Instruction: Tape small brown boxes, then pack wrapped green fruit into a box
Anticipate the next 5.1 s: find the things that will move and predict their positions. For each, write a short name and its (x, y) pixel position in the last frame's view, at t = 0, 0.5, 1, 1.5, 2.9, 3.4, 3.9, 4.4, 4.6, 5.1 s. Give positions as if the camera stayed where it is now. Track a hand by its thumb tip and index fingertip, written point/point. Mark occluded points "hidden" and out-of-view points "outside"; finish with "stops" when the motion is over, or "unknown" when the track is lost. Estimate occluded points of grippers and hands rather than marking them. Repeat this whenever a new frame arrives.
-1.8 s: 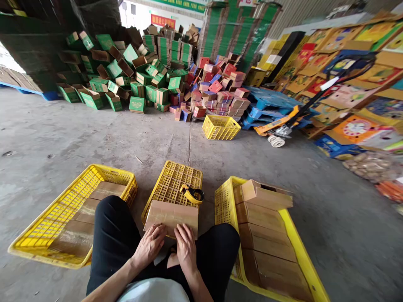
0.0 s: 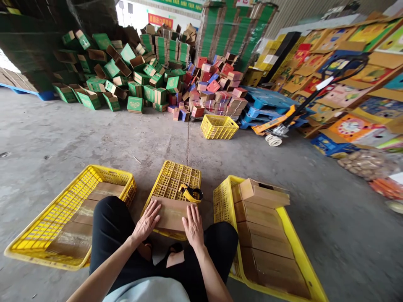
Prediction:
taped small brown cardboard box: (171, 214) (175, 213) (170, 202) (188, 203) (190, 202) (190, 205) (192, 216) (186, 217) (174, 216) (171, 214)
left hand: (158, 216)/(160, 204) (159, 212)/(152, 201) (182, 226)/(182, 205) (201, 227)/(200, 202) (180, 207)/(181, 191) (170, 201)/(173, 198) unknown
right hand: (184, 217)/(187, 205) (166, 227)/(171, 209) (175, 219)/(182, 204) unknown

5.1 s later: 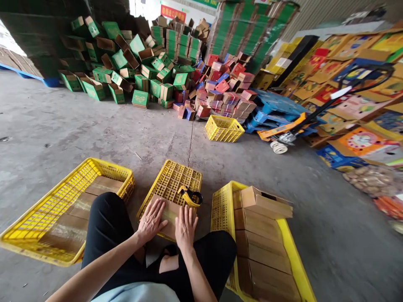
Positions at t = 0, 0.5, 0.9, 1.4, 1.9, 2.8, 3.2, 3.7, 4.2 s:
left hand: (168, 220)/(166, 203) (167, 217)/(171, 206) (159, 221)/(161, 207) (171, 226)/(171, 210) (163, 234)/(163, 215) (168, 222)/(167, 210) (164, 215)/(161, 202) (157, 213)/(157, 200) (155, 217)/(157, 203)
right hand: (178, 218)/(181, 206) (170, 221)/(171, 207) (173, 235)/(179, 217) (168, 225)/(167, 212) (174, 237)/(175, 225) (174, 221)/(175, 210) (171, 221)/(173, 209) (161, 216)/(162, 204) (177, 222)/(179, 211)

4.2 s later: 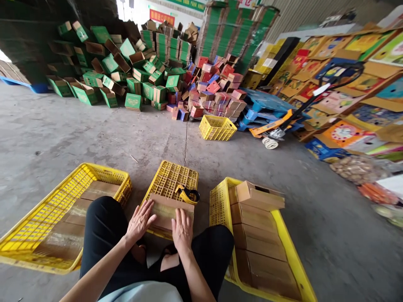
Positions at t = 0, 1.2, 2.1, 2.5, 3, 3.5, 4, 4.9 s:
taped small brown cardboard box: (169, 215) (168, 215) (169, 215) (169, 215) (169, 214) (163, 217) (29, 190) (39, 220)
left hand: (153, 216)/(154, 202) (155, 227)/(157, 213) (158, 221)/(162, 211) (153, 218)/(155, 208) (156, 211)/(155, 199) (153, 203)/(146, 192) (37, 163)/(36, 154) (22, 205)/(20, 204)
right hand: (175, 219)/(176, 208) (176, 231)/(180, 219) (166, 220)/(163, 212) (161, 222)/(161, 212) (189, 217)/(191, 211) unknown

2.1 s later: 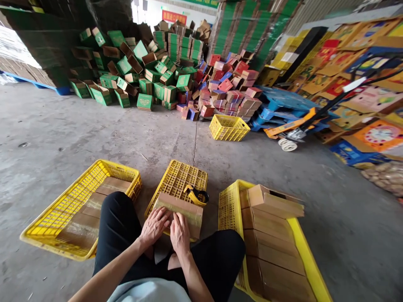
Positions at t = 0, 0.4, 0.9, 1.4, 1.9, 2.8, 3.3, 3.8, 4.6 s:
taped small brown cardboard box: (178, 216) (179, 216) (179, 214) (172, 217) (57, 183) (62, 211) (74, 219) (69, 220) (49, 240)
left hand: (167, 220)/(171, 211) (162, 217)/(165, 207) (165, 211)/(165, 199) (163, 202)/(157, 191) (63, 160)/(62, 151) (50, 195)/(48, 194) (63, 205)/(59, 205) (69, 209)/(57, 206) (98, 193)/(106, 190)
right hand: (176, 220)/(172, 212) (170, 221)/(171, 212) (199, 219)/(200, 213) unknown

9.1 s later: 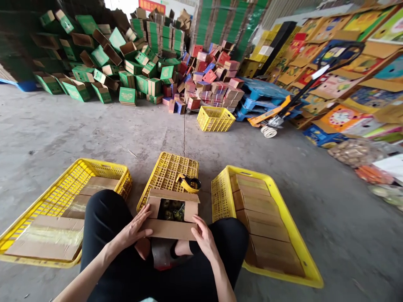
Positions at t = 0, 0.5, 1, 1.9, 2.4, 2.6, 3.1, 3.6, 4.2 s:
open brown cardboard box of fruit: (171, 215) (171, 216) (171, 214) (172, 206) (169, 206) (168, 206) (168, 209) stops
left hand: (151, 229)/(153, 211) (153, 231)/(155, 204) (153, 233)/(159, 205) (169, 217)/(172, 214) (155, 202)/(154, 203) (152, 205)/(153, 192) (160, 203)/(161, 191) stops
right hand: (193, 228)/(191, 218) (193, 230)/(188, 213) (183, 206)/(183, 190) (183, 203)/(185, 185) (182, 203)/(184, 185) (181, 202)/(185, 184) (182, 200)/(185, 185) (209, 206)/(201, 198) (192, 205)/(199, 194)

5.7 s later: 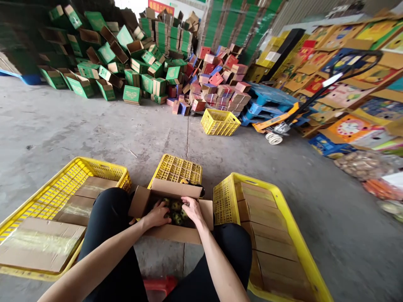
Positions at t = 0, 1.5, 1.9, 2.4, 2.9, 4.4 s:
plastic-wrapped green fruit: (176, 211) (172, 211) (170, 211) (181, 213) (178, 215) (184, 210)
left hand: (169, 219)/(169, 214) (165, 204)/(166, 199) (166, 205)/(167, 203) (166, 200)/(165, 201) (159, 221)/(163, 213) (178, 214)/(179, 204)
right hand: (186, 206)/(180, 198) (182, 209)/(181, 200) (171, 220)/(169, 210) (192, 208)/(188, 207) (186, 208)/(183, 205) (186, 209)/(183, 202)

